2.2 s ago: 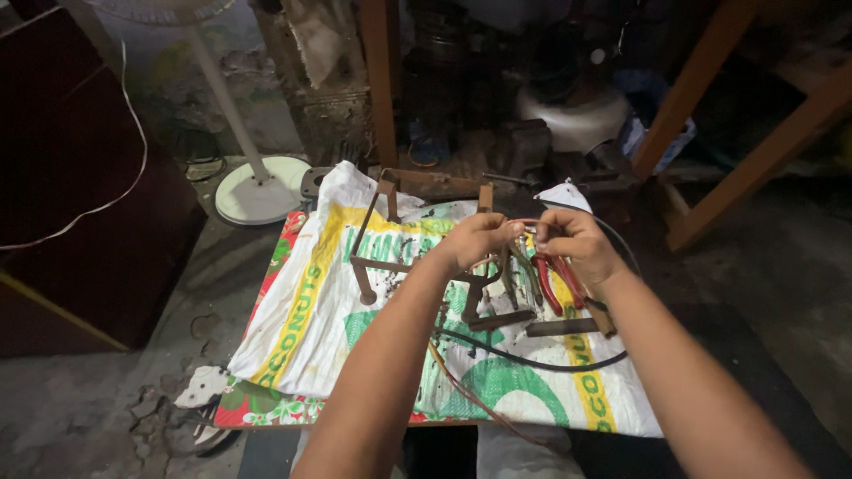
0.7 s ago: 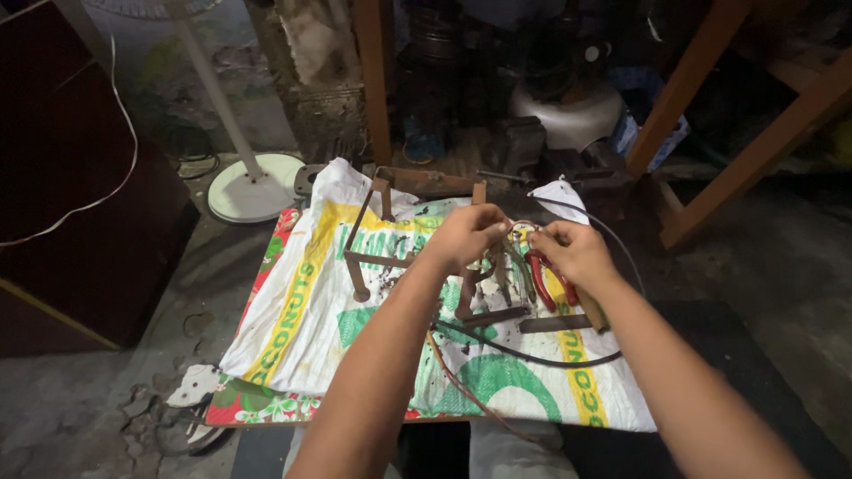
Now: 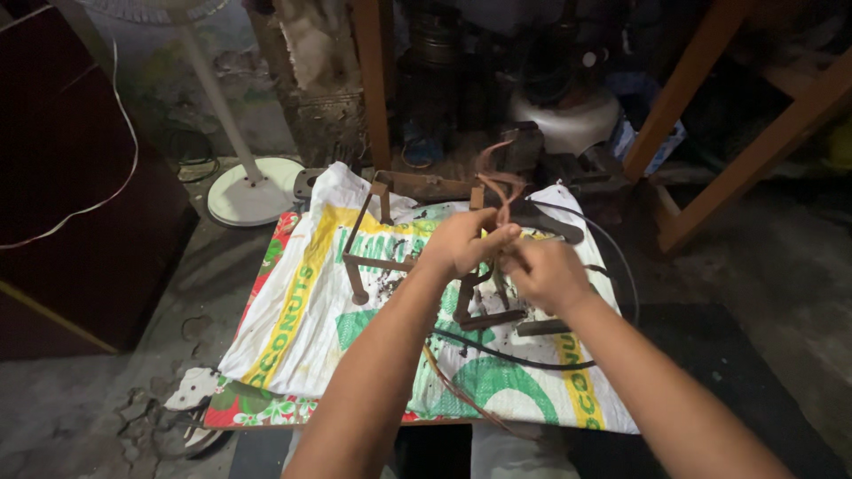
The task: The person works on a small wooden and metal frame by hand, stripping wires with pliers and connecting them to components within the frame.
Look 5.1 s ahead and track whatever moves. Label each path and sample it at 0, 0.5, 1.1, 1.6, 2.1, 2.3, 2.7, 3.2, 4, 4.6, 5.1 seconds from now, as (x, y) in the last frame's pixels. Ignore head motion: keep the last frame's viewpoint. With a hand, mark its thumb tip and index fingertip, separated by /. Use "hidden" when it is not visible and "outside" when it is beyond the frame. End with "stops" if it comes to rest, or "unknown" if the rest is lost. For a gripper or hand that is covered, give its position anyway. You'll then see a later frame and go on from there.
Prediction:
red-handled pliers: (546, 275) (546, 275) (531, 268) (555, 260) (543, 219) (547, 215) (545, 204) (542, 217) (565, 230) (538, 294) (544, 263)
reddish-brown twisted wire: (503, 220) (486, 212) (500, 224) (502, 226) (504, 227) (505, 227) (497, 227) (501, 229) (495, 225) (479, 223) (494, 240)
left hand: (517, 231)/(505, 224) (497, 210)/(491, 212) (510, 232)/(501, 233) (510, 235)/(500, 238) (511, 233)/(498, 238) (512, 234)/(497, 239) (507, 227)/(496, 231) (509, 229)/(500, 232) (500, 223)/(495, 229) (475, 197)/(477, 210) (486, 206)/(494, 207)
right hand: (501, 258)/(505, 256) (488, 264)/(489, 275) (542, 308)/(540, 258) (544, 275)/(544, 273) (576, 247)/(535, 230) (590, 241)/(552, 224) (538, 231)/(533, 219) (579, 239)/(537, 221) (578, 253)/(566, 242) (494, 258)/(503, 255) (505, 273)/(500, 275)

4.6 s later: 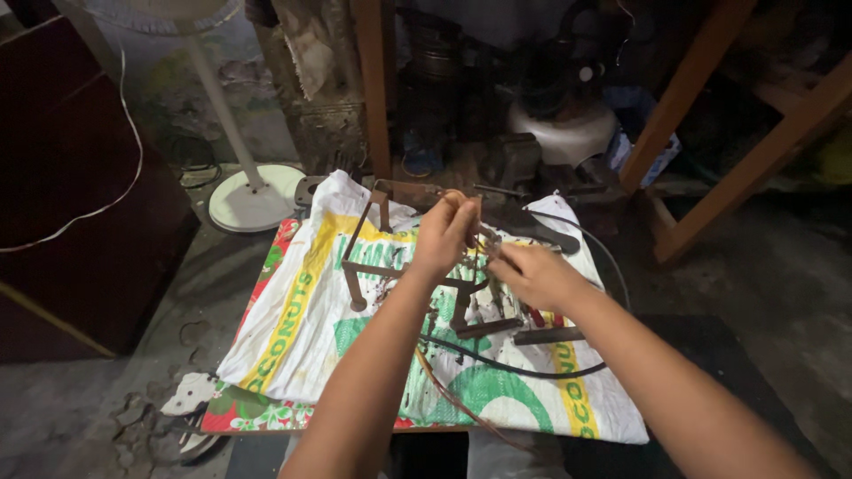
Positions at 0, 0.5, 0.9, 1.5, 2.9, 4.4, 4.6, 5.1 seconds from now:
red-handled pliers: (532, 301) (540, 271) (540, 271) (540, 271) (540, 271) (540, 271) hidden hidden
reddish-brown twisted wire: (475, 232) (490, 247) (493, 252) (496, 254) (487, 257) (502, 264) (488, 248) (500, 250)
left hand: (471, 206)/(473, 218) (482, 214)/(490, 215) (491, 221)/(497, 225) (498, 229)/(496, 235) (479, 237)/(482, 234) (484, 239)/(486, 234) (481, 241)/(485, 227) (477, 236)/(472, 223)
right hand: (490, 266)/(498, 263) (501, 281)/(497, 283) (502, 274)/(494, 289) (500, 275)/(492, 289) (501, 278)/(494, 283) (519, 279)/(519, 253) (491, 267)/(488, 218) (501, 248)/(496, 244)

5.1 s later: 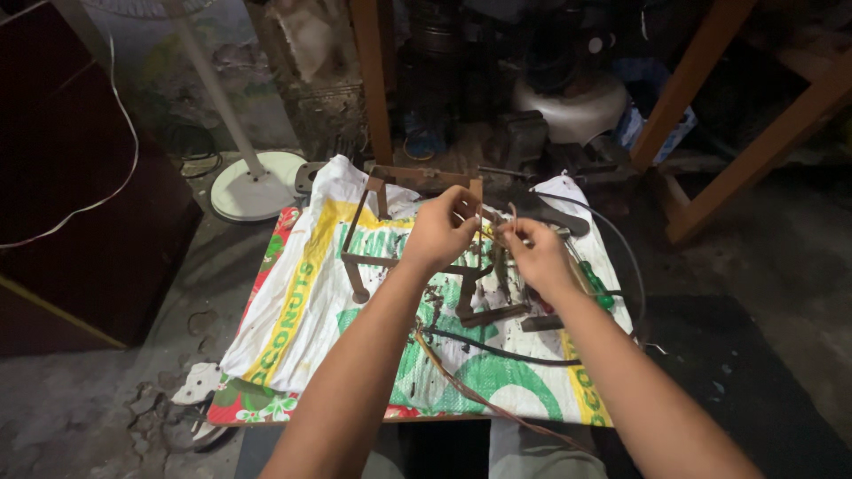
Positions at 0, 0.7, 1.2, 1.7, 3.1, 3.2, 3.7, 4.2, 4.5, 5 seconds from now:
reddish-brown twisted wire: (503, 236) (496, 252) (497, 254) (494, 254) (500, 241) (500, 240) (501, 241) (496, 245) stops
left hand: (479, 221)/(474, 208) (475, 234)/(478, 224) (475, 237)/(475, 225) (475, 238)/(474, 228) (479, 231)/(475, 224) (487, 228)/(475, 229) (494, 230)/(473, 239) (493, 232)/(471, 239) stops
right hand: (505, 233)/(500, 229) (506, 254)/(505, 264) (502, 255)/(508, 270) (501, 257)/(499, 262) (502, 240)/(502, 244) (500, 242)/(502, 245) (505, 242)/(506, 241) (501, 249)/(500, 252) stops

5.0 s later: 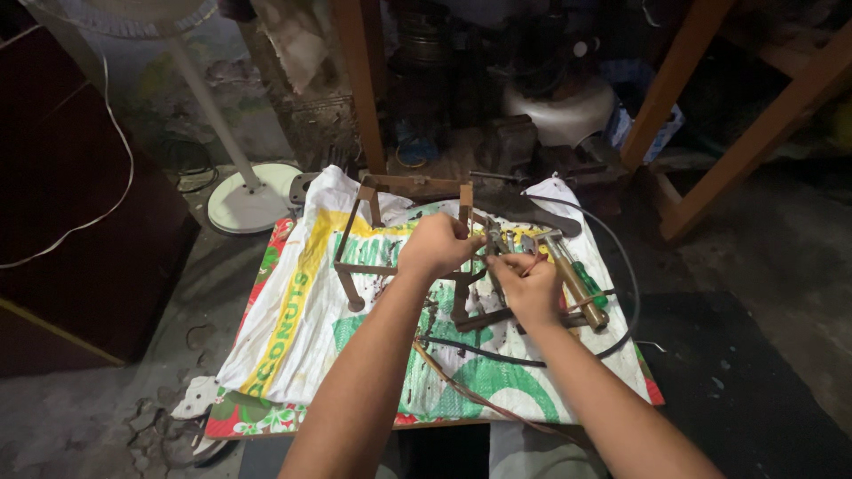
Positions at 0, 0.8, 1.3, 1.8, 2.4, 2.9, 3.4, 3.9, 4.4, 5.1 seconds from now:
left hand: (483, 241)/(459, 252) (489, 233)/(465, 254) (482, 224)/(467, 244) (483, 220)/(467, 239) (464, 254)/(462, 249) (458, 253)/(455, 250) stops
right hand: (492, 260)/(495, 264) (504, 259)/(508, 269) (497, 265)/(499, 273) (498, 251)/(499, 245) (518, 236)/(500, 239) (505, 245)/(498, 244) (501, 246)/(494, 244) (494, 241)/(494, 240) (496, 257)/(493, 239) (492, 259)/(493, 246)

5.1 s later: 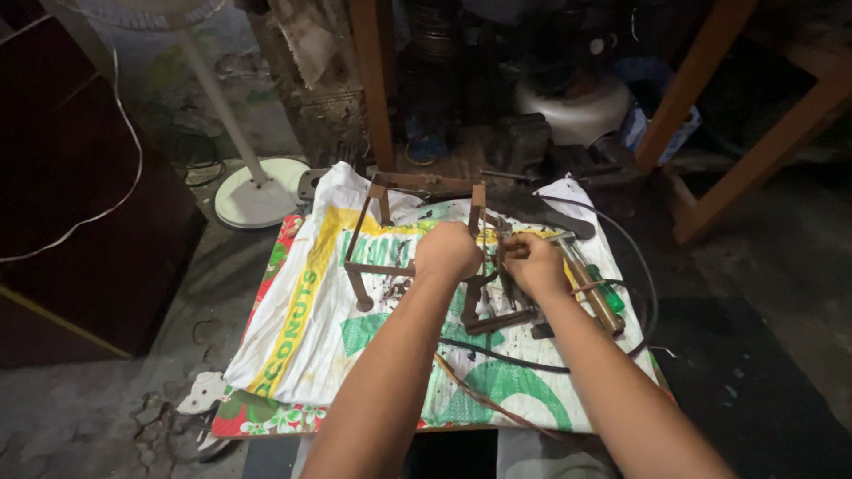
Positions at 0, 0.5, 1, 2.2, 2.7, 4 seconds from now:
reddish-brown twisted wire: (505, 262) (514, 262) (512, 264) (523, 272) stops
right hand: (504, 259)/(505, 246) (516, 258)/(515, 246) (517, 264)/(516, 237) (532, 258)/(518, 235) (525, 254)/(517, 232) (529, 247)/(515, 232)

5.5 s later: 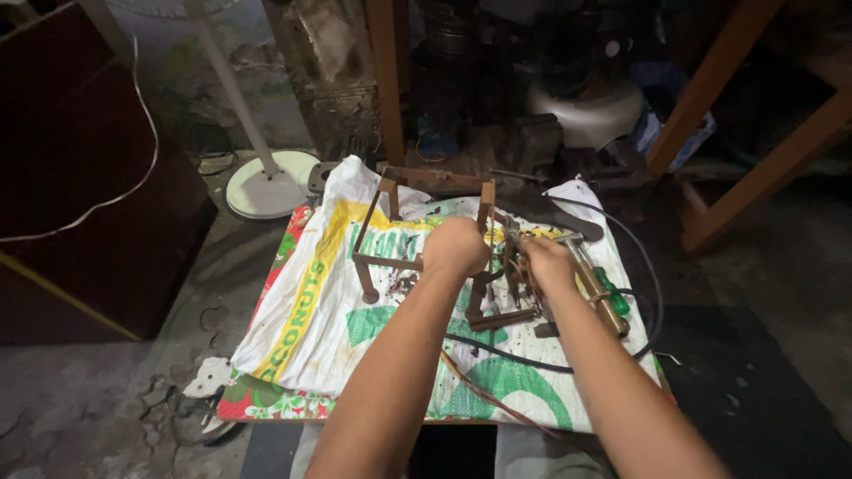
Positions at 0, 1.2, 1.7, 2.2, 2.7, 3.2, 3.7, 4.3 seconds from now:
reddish-brown twisted wire: (524, 266) (518, 255) (519, 258) (514, 242) (515, 259) (511, 243) (515, 249) (518, 253)
left hand: (475, 252)/(472, 242) (478, 251)/(476, 241) (478, 251)/(475, 241) (477, 250)/(475, 241) (478, 251)/(473, 243) (478, 255)/(472, 248) (483, 241)/(489, 199) (500, 258)/(490, 229)
right hand: (526, 241)/(520, 241) (514, 236)/(517, 228) (522, 244)/(515, 234) (513, 235)/(515, 227) (517, 259)/(515, 253) (512, 238)/(511, 230) (519, 253)/(515, 236) (523, 249)/(519, 236)

